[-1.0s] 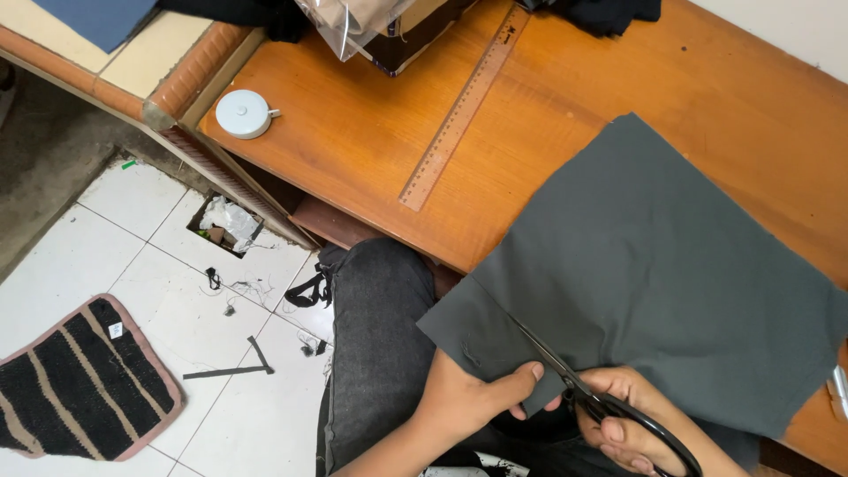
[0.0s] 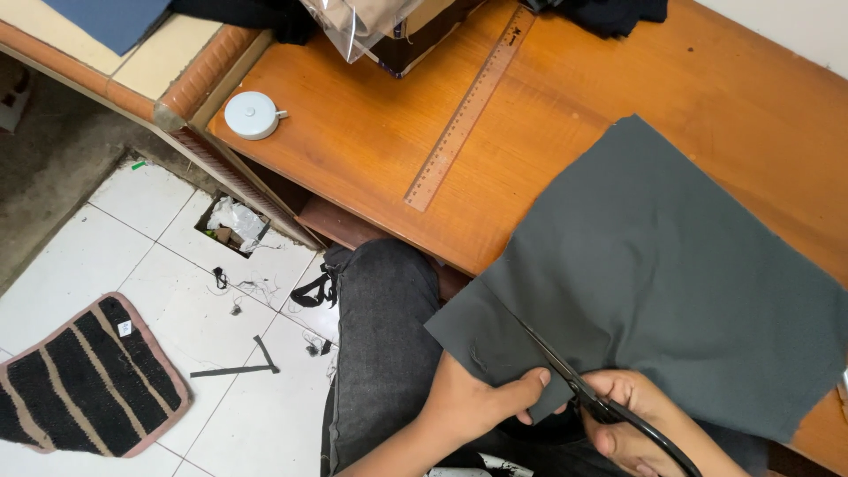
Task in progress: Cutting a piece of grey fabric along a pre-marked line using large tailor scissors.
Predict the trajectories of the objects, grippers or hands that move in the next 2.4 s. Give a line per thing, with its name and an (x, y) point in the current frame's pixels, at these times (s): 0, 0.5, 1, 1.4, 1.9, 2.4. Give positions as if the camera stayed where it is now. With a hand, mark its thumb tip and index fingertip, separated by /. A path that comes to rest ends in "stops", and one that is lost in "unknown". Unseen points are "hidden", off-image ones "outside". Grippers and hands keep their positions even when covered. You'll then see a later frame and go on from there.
right hand: (593, 442)/(552, 416) (599, 430)/(558, 433) (606, 437)/(553, 415) (587, 427)/(547, 421) (582, 428)/(560, 422) (608, 442)/(554, 410)

